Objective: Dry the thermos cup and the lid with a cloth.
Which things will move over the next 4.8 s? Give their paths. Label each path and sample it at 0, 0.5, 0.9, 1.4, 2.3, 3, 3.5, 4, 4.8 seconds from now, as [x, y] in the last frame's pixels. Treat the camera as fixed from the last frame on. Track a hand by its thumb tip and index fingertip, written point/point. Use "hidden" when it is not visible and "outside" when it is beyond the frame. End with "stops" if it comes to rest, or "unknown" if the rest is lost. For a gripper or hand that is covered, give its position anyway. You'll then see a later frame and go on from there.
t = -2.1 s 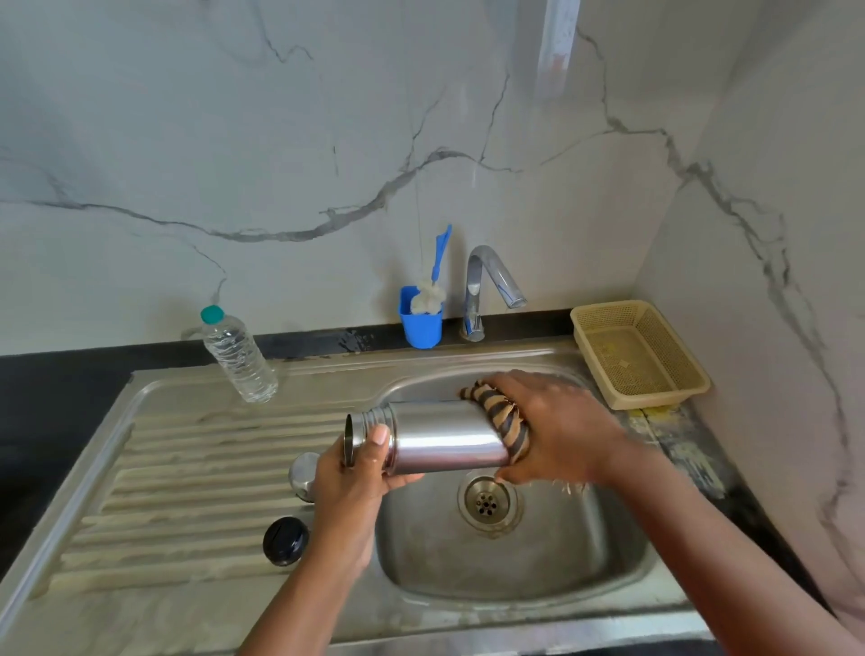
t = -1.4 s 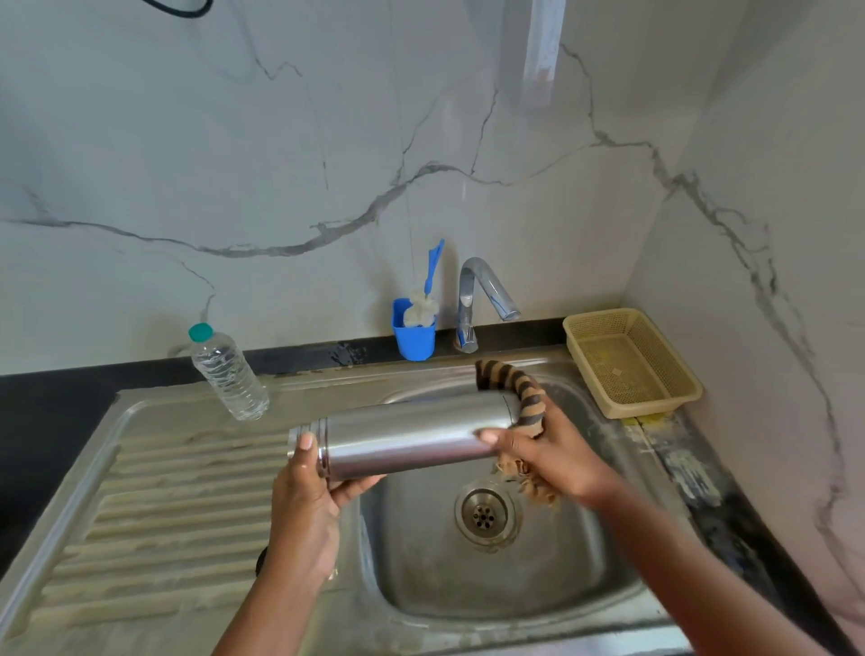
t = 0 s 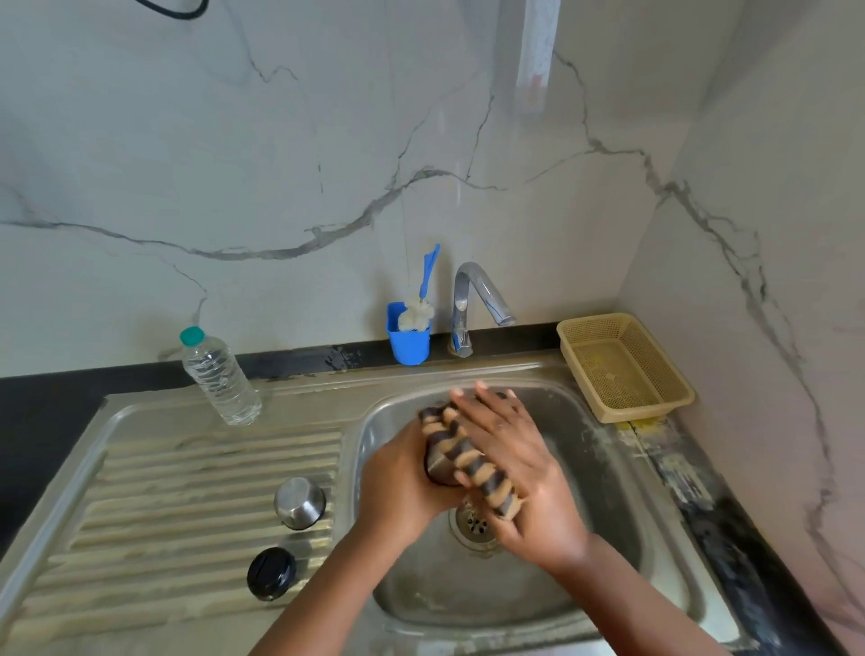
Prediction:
stainless steel thermos bottle: [441, 461] [448, 460] [393, 434] [399, 430] [375, 501] [368, 483] [395, 489] [375, 493] [424, 496]
brown and black striped cloth: [473, 461] [488, 449] [519, 477] [513, 461] [475, 515] [455, 491] [492, 462] [500, 473] [475, 491]
left hand: [477, 479]/[445, 425] [491, 499]/[454, 422] [396, 414]/[364, 390] [387, 474]/[285, 422] [425, 551]/[409, 466] [443, 513]/[424, 439] [449, 520]/[415, 440] [419, 526]/[416, 450] [471, 514]/[446, 460]
right hand: [468, 466]/[454, 408] [474, 444]/[463, 400] [528, 447]/[498, 460] [490, 439]/[492, 428] [471, 524]/[460, 478] [451, 490]/[437, 446] [478, 421]/[461, 422] [496, 437]/[469, 445] [469, 499]/[459, 450]

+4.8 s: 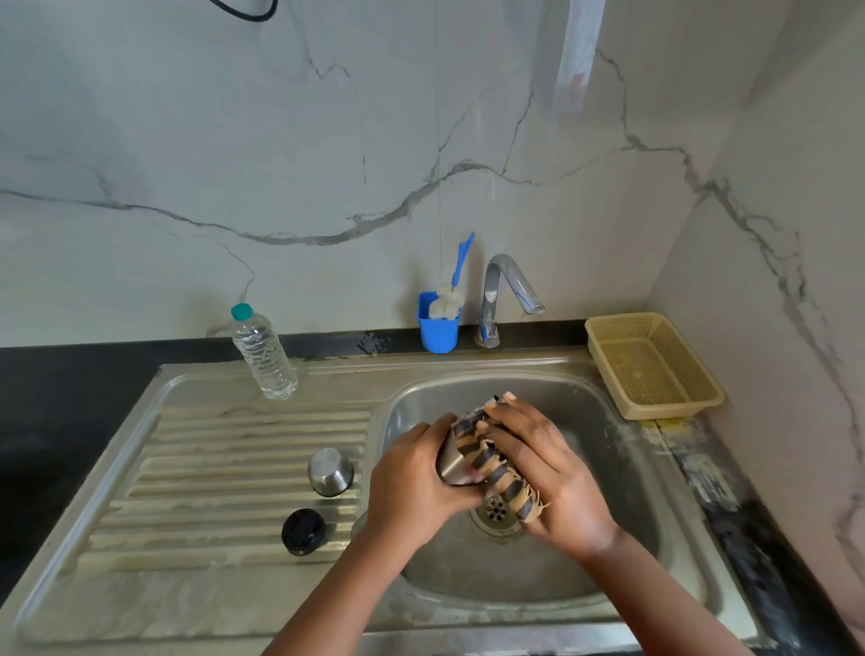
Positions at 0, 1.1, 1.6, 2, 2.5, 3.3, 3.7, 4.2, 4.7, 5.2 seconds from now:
stainless steel thermos bottle: [449, 467] [438, 433] [420, 412] [465, 459] [210, 429] [212, 453] stops
brown and black striped cloth: [497, 463] [496, 434] [483, 512] [514, 511] [511, 499] [476, 516] [475, 528] [484, 535] [455, 502] [531, 468]
black thermos stopper lid: [304, 532] [304, 532] [304, 532] [304, 532] [304, 532] [304, 532] [304, 532] [335, 503] [430, 479] [486, 465]
left hand: [493, 484]/[471, 434] [468, 418]/[441, 389] [419, 389]/[395, 368] [488, 484]/[454, 416] [234, 421]/[191, 401] [241, 458]/[177, 417] [301, 549]/[265, 510] [350, 516]/[336, 482] [462, 510]/[451, 470] [498, 491]/[480, 436]
right hand: [492, 470]/[484, 423] [473, 411]/[478, 399] [500, 446]/[461, 467] [480, 499]/[494, 490] [491, 482]/[510, 475] [455, 502]/[470, 496] [459, 512]/[467, 508] [476, 510]/[478, 510] [467, 510]/[443, 462] [508, 465]/[500, 438]

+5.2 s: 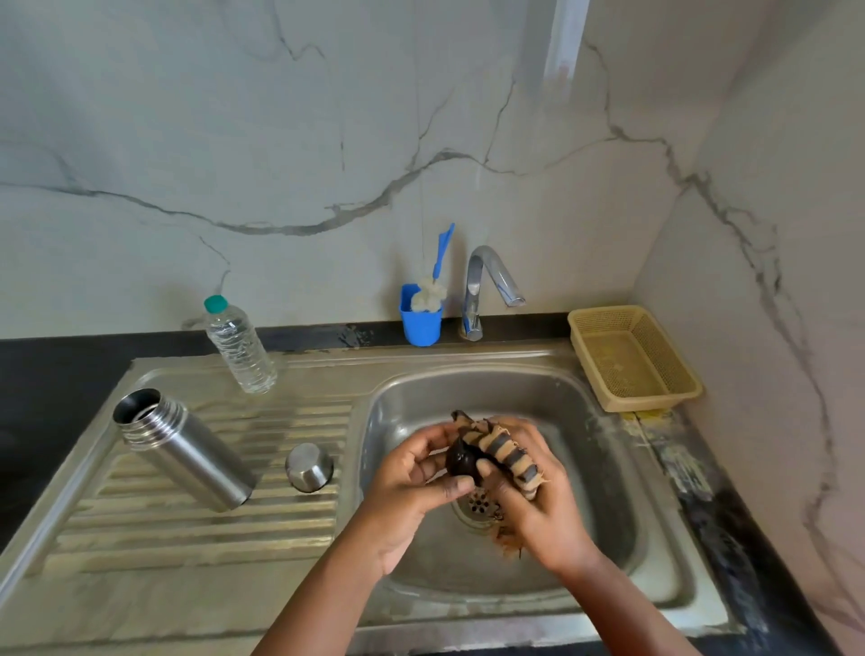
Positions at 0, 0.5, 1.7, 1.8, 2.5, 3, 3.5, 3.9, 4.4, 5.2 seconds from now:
brown and black striped cloth: [508, 463] [510, 457] [453, 482] [462, 478] [479, 480] [469, 501] [473, 489] [453, 505] [485, 481] [479, 461]
black thermos stopper lid: [464, 460] [466, 443] [418, 454] [413, 457] [431, 443] [418, 446] [430, 457] [423, 458] [429, 444] [432, 435]
left hand: [475, 487]/[458, 431] [449, 451]/[443, 429] [433, 463]/[434, 437] [434, 467]/[426, 437] [434, 474]/[411, 426] [413, 449]/[428, 439] [428, 457]/[437, 438] [431, 461]/[437, 445] [422, 454]/[414, 436] [409, 438]/[421, 421]
right hand: [485, 460]/[477, 433] [474, 464]/[481, 420] [434, 489]/[442, 441] [433, 484]/[441, 441] [447, 468]/[445, 432] [451, 497]/[446, 471] [460, 480]/[452, 452] [451, 497]/[434, 466] [466, 440]/[450, 449] [482, 455]/[468, 443]

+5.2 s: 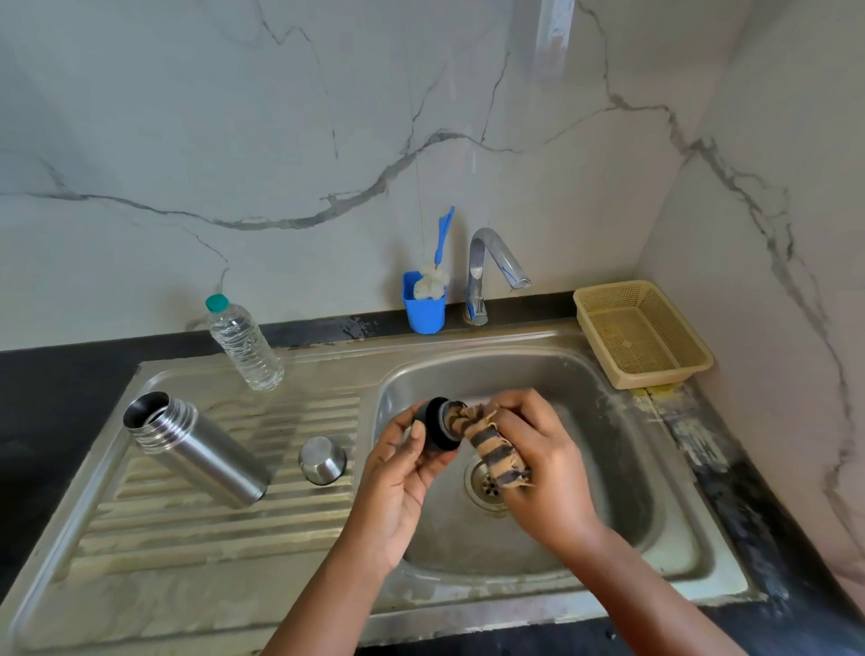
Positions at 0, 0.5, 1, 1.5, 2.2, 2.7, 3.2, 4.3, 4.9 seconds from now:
brown and black striped cloth: [493, 446] [500, 420] [500, 413] [458, 455] [489, 422] [486, 442] [503, 475] [519, 498] [521, 492]
black thermos stopper lid: [443, 423] [452, 416] [425, 413] [426, 413] [444, 418] [441, 424] [446, 485] [293, 521] [293, 521]
small steel thermos cup: [322, 460] [322, 460] [322, 460] [322, 460] [322, 460] [322, 460] [322, 460] [317, 459] [366, 420]
left hand: [420, 427]/[432, 409] [431, 422]/[443, 403] [450, 440]/[404, 366] [462, 450]/[404, 371] [471, 450]/[436, 387] [472, 454]/[439, 402] [477, 515]/[457, 466] [338, 460]/[299, 427] [369, 406]/[352, 394]
right hand: [495, 440]/[481, 429] [503, 411]/[496, 397] [497, 408]/[490, 385] [446, 441]/[433, 417] [491, 413]/[480, 388] [481, 431]/[480, 402] [525, 504]/[501, 463] [502, 484]/[506, 467] [505, 481]/[508, 472]

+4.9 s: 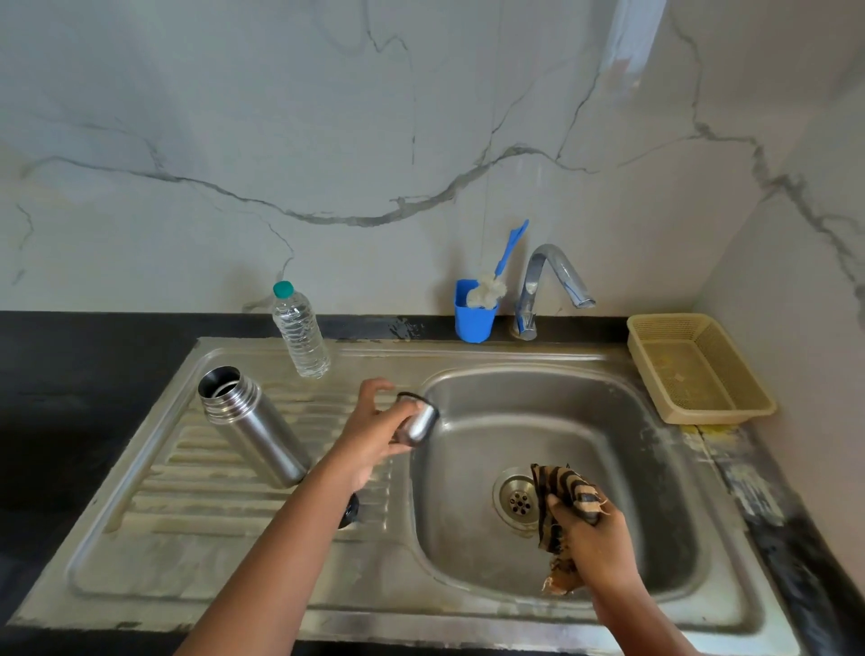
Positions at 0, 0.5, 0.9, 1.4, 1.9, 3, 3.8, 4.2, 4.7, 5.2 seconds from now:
brown and black striped cloth: [565, 514] [566, 429] [544, 424] [554, 419] [570, 430] [563, 443] [530, 455] [535, 489] [543, 499] [541, 480]
small steel thermos cup: [415, 419] [494, 423] [511, 431] [525, 434] [531, 418] [527, 439] [506, 438] [525, 435] [543, 461] [500, 448]
left hand: [421, 406]/[403, 392] [475, 416]/[486, 421] [486, 431]/[509, 432] [498, 440]/[516, 429] [492, 421]/[514, 410] [497, 432]/[513, 437] [483, 434]/[509, 424] [485, 443]/[506, 430] [514, 479]/[536, 464] [472, 442]/[494, 461]
right hand: [548, 500]/[552, 491] [540, 436]/[560, 399] [542, 434]/[529, 393] [514, 426]/[528, 385] [508, 449]/[546, 390] [531, 430]/[540, 412] [496, 446]/[499, 419] [567, 416]/[500, 425] [582, 444]/[519, 447] [567, 458]/[536, 451]

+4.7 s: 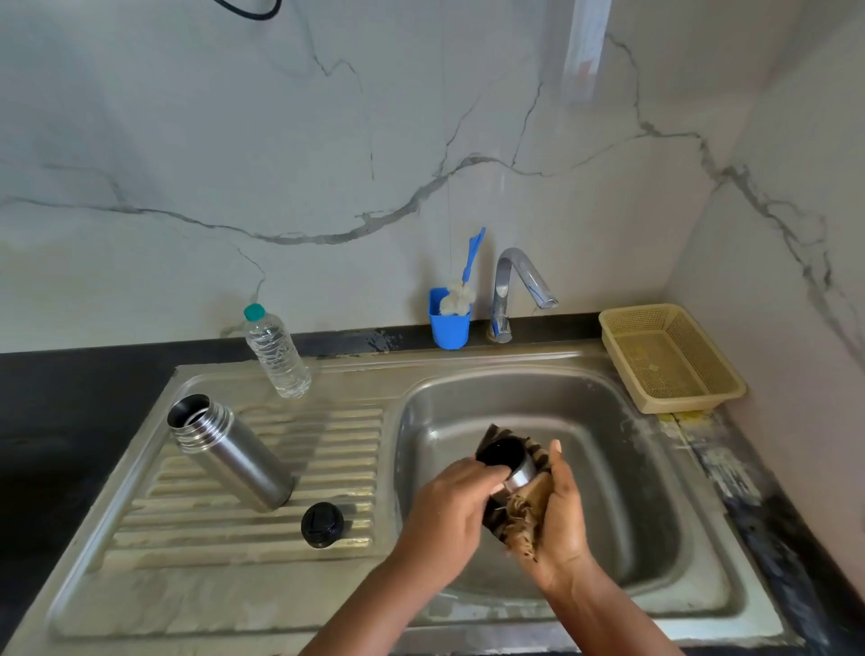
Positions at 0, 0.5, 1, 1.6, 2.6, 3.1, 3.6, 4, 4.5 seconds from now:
brown and black striped cloth: [519, 500] [517, 481] [494, 438] [465, 496] [485, 510] [501, 489] [505, 487] [489, 491] [501, 474]
small steel thermos cup: [510, 463] [467, 452] [460, 454] [437, 458] [465, 459] [468, 439] [476, 436] [470, 455] [468, 432]
left hand: [486, 483]/[508, 466] [446, 449]/[467, 467] [488, 486]/[451, 415] [446, 434]/[462, 432] [465, 422]/[475, 442] [476, 417]/[482, 413] [478, 398]/[485, 400] [476, 408]/[471, 447] [487, 409]/[488, 418]
right hand: [552, 442]/[494, 450] [539, 457]/[511, 453] [490, 425]/[482, 426] [460, 462]/[445, 468] [485, 487]/[467, 492] [483, 453]/[464, 449] [500, 462]/[491, 465] [495, 477]/[474, 488] [482, 450]/[465, 450]

